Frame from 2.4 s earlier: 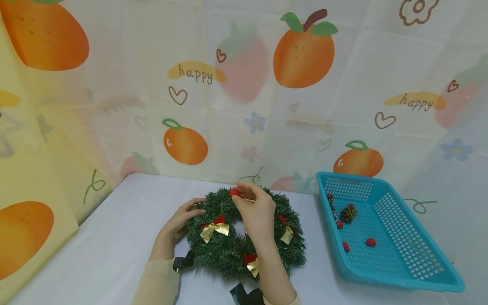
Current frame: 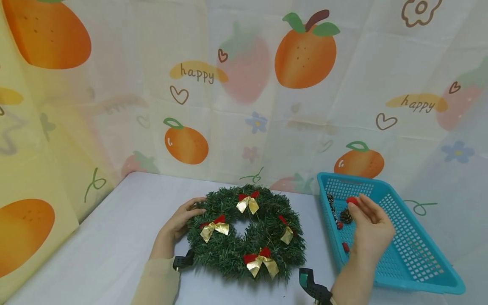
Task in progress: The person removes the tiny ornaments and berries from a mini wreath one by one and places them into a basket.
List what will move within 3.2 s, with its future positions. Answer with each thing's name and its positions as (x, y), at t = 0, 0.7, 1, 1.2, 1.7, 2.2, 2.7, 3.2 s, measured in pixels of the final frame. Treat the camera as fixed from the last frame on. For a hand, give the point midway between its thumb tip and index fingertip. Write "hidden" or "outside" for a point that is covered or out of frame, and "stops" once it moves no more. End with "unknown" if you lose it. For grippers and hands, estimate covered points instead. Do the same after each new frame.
small red berry ornament: (352, 202) (366, 215) (365, 218) (365, 220) (363, 221) (351, 238) stops
right hand: (349, 197) (362, 211) (363, 215) stops

